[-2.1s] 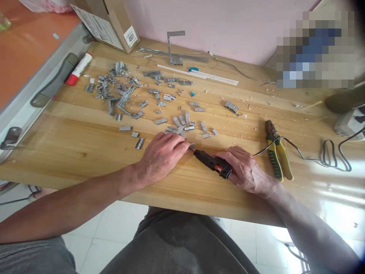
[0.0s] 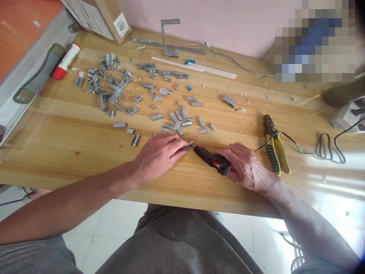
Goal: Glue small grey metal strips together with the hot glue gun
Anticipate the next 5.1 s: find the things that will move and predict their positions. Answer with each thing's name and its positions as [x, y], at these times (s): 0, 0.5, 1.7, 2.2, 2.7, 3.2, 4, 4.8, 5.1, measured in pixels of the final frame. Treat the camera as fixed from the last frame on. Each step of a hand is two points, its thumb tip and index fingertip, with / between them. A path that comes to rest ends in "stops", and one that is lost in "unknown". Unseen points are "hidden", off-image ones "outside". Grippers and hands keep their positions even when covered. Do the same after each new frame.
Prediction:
black hot glue gun: [213, 160] [212, 160] [211, 163] [212, 162] [213, 160] [221, 155] [218, 157] [219, 160] [220, 156]
right hand: [222, 162]/[215, 158] [221, 162]/[215, 159] [217, 164]/[214, 160] [218, 163]/[214, 159] [220, 162]/[215, 158] [229, 158]/[221, 151] [228, 160]/[220, 155] [227, 162]/[220, 159] [227, 160]/[221, 155]

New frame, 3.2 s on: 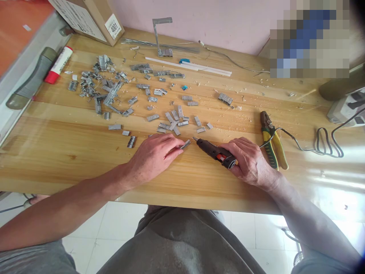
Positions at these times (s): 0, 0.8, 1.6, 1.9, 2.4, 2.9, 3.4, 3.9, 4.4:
black hot glue gun: [217, 153] [215, 155] [216, 158] [216, 155] [211, 157] [208, 159] [207, 161] [227, 149] [225, 149]
left hand: [181, 148]/[183, 147] [180, 147]/[183, 146] [180, 147]/[183, 145] [180, 147]/[182, 146] [180, 148]/[182, 147] [180, 147]/[183, 147] [180, 147]/[183, 147] [175, 143]/[182, 142] [183, 154]/[176, 143]
right hand: [226, 156]/[217, 150] [225, 158]/[217, 153] [223, 161]/[216, 157] [224, 158]/[218, 153] [216, 160]/[211, 155] [213, 163]/[208, 158] [213, 164]/[208, 160] [224, 157]/[223, 149] [223, 158]/[222, 149]

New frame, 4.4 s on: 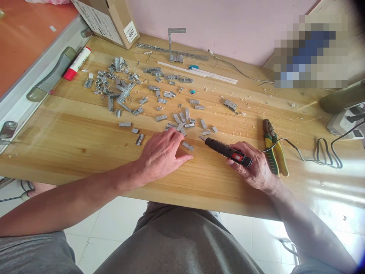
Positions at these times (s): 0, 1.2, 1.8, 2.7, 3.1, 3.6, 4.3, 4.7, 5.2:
black hot glue gun: [229, 152] [210, 165] [209, 168] [208, 170] [208, 170] [208, 170] [210, 168] stops
left hand: [187, 155]/[182, 143] [179, 152]/[188, 143] [181, 157]/[187, 145] [182, 154]/[189, 145] stops
right hand: [227, 160]/[225, 152] [216, 167]/[212, 161] [215, 169]/[210, 162] [217, 167]/[211, 165] [215, 169]/[210, 164] [215, 168]/[209, 164] [216, 168]/[210, 161] [215, 167]/[211, 162] [215, 166]/[212, 164]

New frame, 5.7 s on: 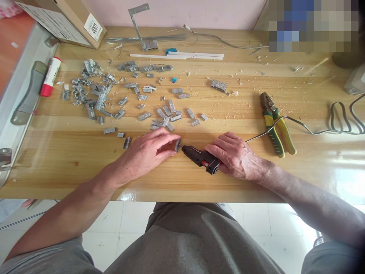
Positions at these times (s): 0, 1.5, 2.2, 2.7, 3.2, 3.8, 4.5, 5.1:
black hot glue gun: [202, 158] hidden [270, 93] [275, 90] [240, 139] [202, 163] stops

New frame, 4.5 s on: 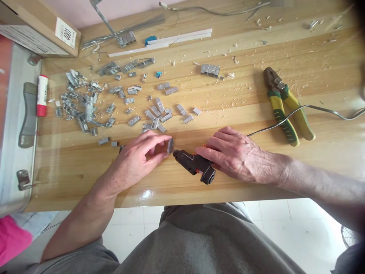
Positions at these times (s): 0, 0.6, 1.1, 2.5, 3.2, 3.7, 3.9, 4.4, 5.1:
black hot glue gun: [197, 164] [196, 164] [196, 163] [196, 165] [196, 166] [197, 159] [197, 161] [201, 153] [198, 162]
right hand: [207, 159]/[197, 154] [205, 159]/[195, 153] [205, 159]/[197, 153] [205, 160]/[197, 155] [205, 161]/[197, 154] [205, 158]/[200, 151] [205, 160]/[200, 154] [209, 152]/[205, 147] [208, 158]/[195, 152]

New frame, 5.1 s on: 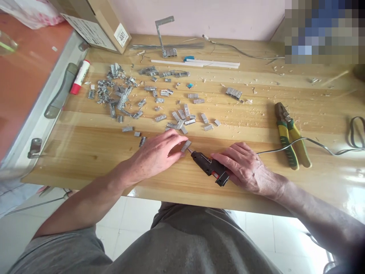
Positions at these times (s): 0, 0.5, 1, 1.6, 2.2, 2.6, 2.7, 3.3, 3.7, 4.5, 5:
black hot glue gun: [212, 167] [212, 163] [212, 163] [215, 162] [217, 159] [217, 158] [217, 159] [214, 158] [214, 161] [212, 166] [212, 169]
small grey metal strip: [186, 146] [186, 147] [186, 147] [187, 145] [189, 144] [190, 146] [190, 143] [190, 142] [190, 143] [193, 145] [192, 145]
left hand: [183, 150]/[188, 142] [184, 150]/[188, 143] [184, 149]/[189, 143] [182, 148]/[190, 141] [180, 144]/[183, 147] [180, 146]/[181, 147] [181, 145]/[180, 148] [183, 144]/[183, 148] [184, 144]/[182, 147] [185, 146]/[184, 150] [184, 146]/[187, 147]
right hand: [221, 165]/[212, 157] [222, 162]/[210, 153] [222, 163]/[209, 155] [224, 163]/[214, 154] [225, 162]/[216, 152] [225, 163]/[218, 152] [226, 164]/[218, 153] [222, 162]/[214, 151] [223, 164]/[212, 152] [221, 171]/[212, 160] [223, 174]/[212, 162]

